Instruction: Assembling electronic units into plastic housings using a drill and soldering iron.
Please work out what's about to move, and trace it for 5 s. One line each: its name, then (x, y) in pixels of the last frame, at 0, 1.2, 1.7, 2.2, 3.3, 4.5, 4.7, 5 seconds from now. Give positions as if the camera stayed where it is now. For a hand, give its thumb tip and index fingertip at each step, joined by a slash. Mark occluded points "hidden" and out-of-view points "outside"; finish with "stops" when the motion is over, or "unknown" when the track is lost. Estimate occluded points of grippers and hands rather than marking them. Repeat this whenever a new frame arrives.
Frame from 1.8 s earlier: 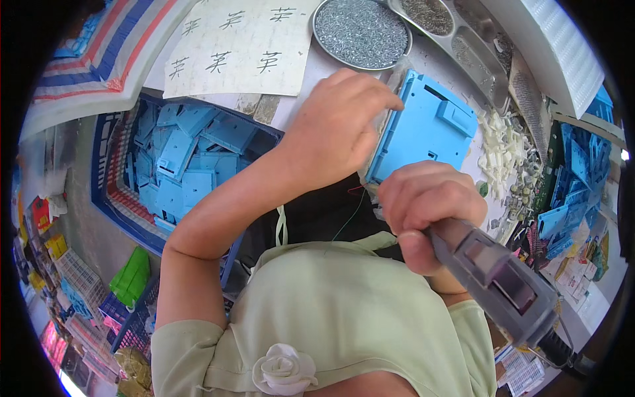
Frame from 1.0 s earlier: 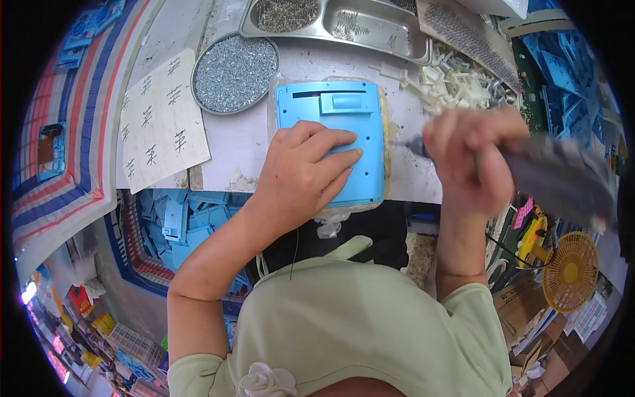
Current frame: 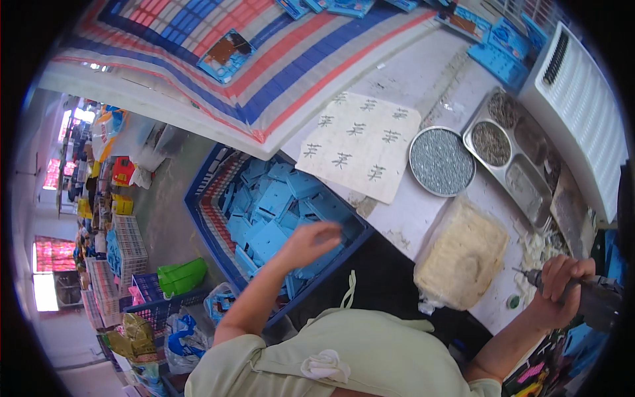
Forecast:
gray electric screwdriver: (583, 295) (611, 270) (618, 167) stops
open blue housing with circuit board: (225, 56) outside (497, 251) (461, 251) (466, 253) (465, 258) (463, 259) (462, 263)
left hand: (337, 243)/(339, 226) outside (506, 229)/(521, 184) (423, 291)/(434, 287) (445, 307)/(462, 303) (417, 289)/(428, 283) stops

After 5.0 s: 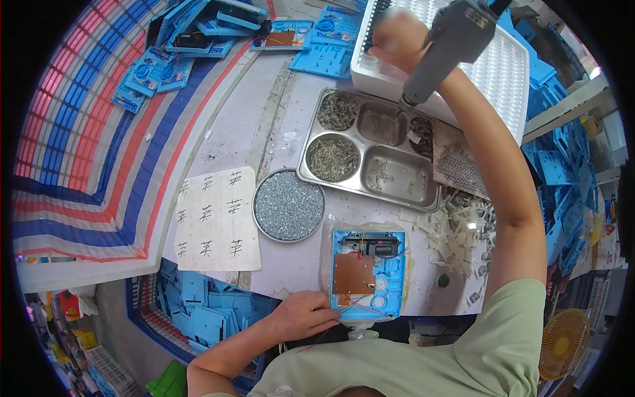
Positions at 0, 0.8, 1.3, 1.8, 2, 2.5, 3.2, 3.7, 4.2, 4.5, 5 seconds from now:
small round black speaker: hidden (555, 129) (380, 299) stops
white plastic plunger: hidden hidden hidden hidden hidden (479, 256) hidden hidden (403, 309) (388, 318) (381, 327)
small metal spring: hidden hidden hidden hidden hidden hidden (417, 195) (403, 247) (384, 299) (371, 309) (365, 329)
left hand: (333, 323)/(337, 316) (331, 319)/(334, 311) (329, 319)/(336, 310) (324, 321)/(333, 312) (328, 320)/(335, 311) (404, 180)/(413, 174) (414, 197)/(414, 187) (405, 181)/(390, 195) (370, 304)/(376, 300) (361, 314)/(371, 310) (360, 332)/(365, 332)
right hand: (375, 50)/(380, 44) (557, 109)/(552, 102) (383, 298)/(381, 292) (414, 284)/(417, 274) (445, 240)/(449, 231) (483, 242)/(484, 243) (425, 195)/(426, 205) (430, 189)/(432, 182) (393, 316)/(392, 295) (386, 323)/(384, 306) (381, 336)/(379, 319)

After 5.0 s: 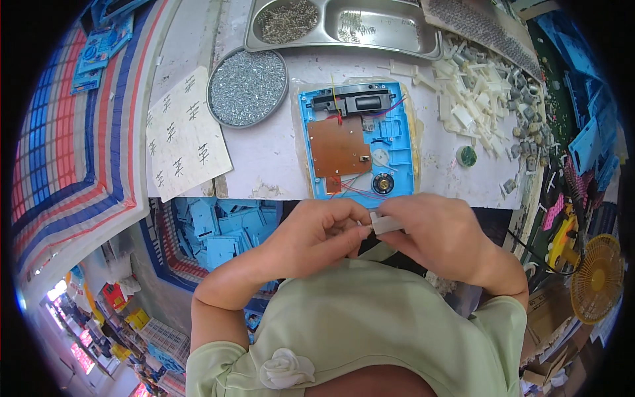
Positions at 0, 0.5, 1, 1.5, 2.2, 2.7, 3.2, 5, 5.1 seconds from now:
white plastic plunger: (386, 223) (460, 203) (437, 162) (403, 159) (387, 160) (393, 159) stops
gray cylindrical part: hidden hidden hidden hidden hidden hidden (510, 104) (508, 155) (504, 156)
left hand: (361, 233)/(369, 232) (375, 168)/(375, 161) (371, 154)/(372, 147) (364, 149)/(360, 143) (367, 150)/(364, 143) (363, 151)/(359, 145) (367, 172)/(371, 164) (433, 11)/(430, 4) (447, 14)/(442, 7)
right hand: (390, 237)/(381, 212) (458, 218)/(453, 190) (444, 177)/(444, 156) (423, 169)/(416, 151) (403, 172)/(396, 151) (457, 165)/(462, 134) (512, 110)/(514, 99) (497, 167)/(508, 142) (496, 168)/(504, 144)

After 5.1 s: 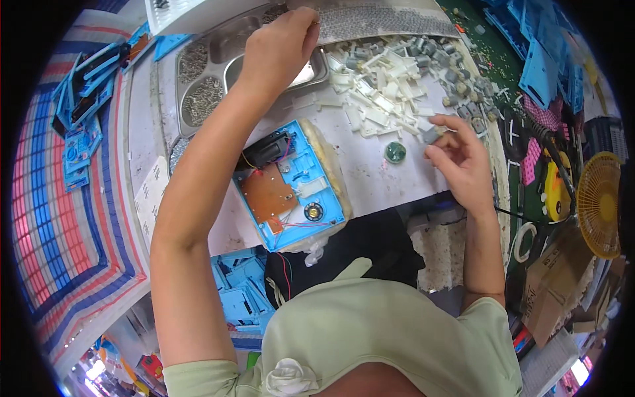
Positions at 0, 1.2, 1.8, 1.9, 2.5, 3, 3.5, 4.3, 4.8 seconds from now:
gray cylindrical part: (434, 134) (335, 203) (329, 225) (327, 226) (333, 214) (346, 151) (311, 161) (309, 161) hidden
left hand: (319, 29)/(311, 26) (327, 225)/(315, 201) (314, 232)/(307, 223) (311, 229)/(307, 226) (309, 225)/(295, 209) (295, 157)/(291, 147) (268, 205)/(262, 195) (293, 212)/(291, 203) (288, 213)/(288, 203)
right hand: (429, 150)/(428, 122) (341, 220)/(320, 188) (339, 230)/(327, 217) (337, 231)/(324, 220) (347, 216)/(333, 209) (352, 159)/(350, 140) (321, 167)/(315, 148) (319, 161)/(317, 147) (292, 186)/(269, 178)

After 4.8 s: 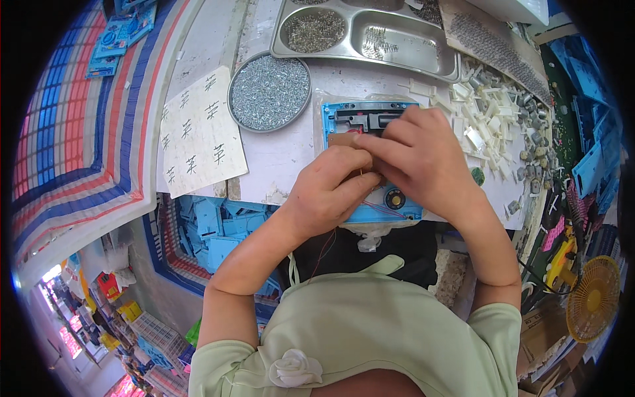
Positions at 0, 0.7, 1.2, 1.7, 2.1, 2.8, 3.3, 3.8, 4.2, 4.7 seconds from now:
black-handled soldering iron: hidden hidden hidden hidden (574, 214) (482, 227) (456, 219) (454, 220) (457, 221) (463, 220)
left hand: (363, 188)/(377, 179) (383, 160)/(393, 128) (376, 137)/(379, 128) (380, 140)/(381, 133) (394, 156)/(398, 149) (394, 157)/(395, 150) (394, 159)/(397, 151) (395, 158)/(397, 149) (396, 157)/(397, 149) (397, 153)/(399, 146)
right hand: (385, 164)/(372, 145) (401, 146)/(403, 139) (424, 152)/(426, 139) (430, 152)/(428, 137) (579, 238)/(576, 231) (471, 233)/(488, 217) (438, 211)/(455, 197) (436, 213)/(452, 200) (439, 214)/(457, 203) (448, 214)/(465, 202)

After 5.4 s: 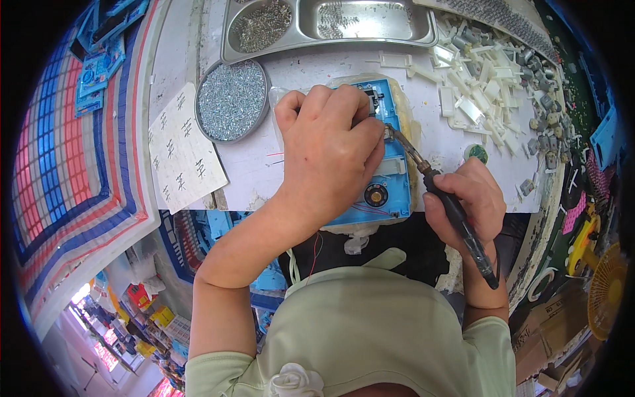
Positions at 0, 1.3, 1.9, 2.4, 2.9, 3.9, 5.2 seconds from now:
black-handled soldering iron: (446, 201) (467, 209) (474, 193) (428, 125) (410, 100) (450, 174) (439, 180)
left hand: (370, 137)/(377, 132) (372, 135)/(374, 131) (302, 164)/(295, 157) (350, 135)/(348, 130) (353, 138)/(352, 132) (340, 132)/(332, 131) (337, 130)/(328, 130)
right hand: (424, 190)/(440, 176) (449, 203)/(467, 192) (459, 194)/(478, 180) (386, 146)/(408, 81) (359, 120)/(370, 54) (426, 178)/(445, 155) (416, 181)/(419, 163)

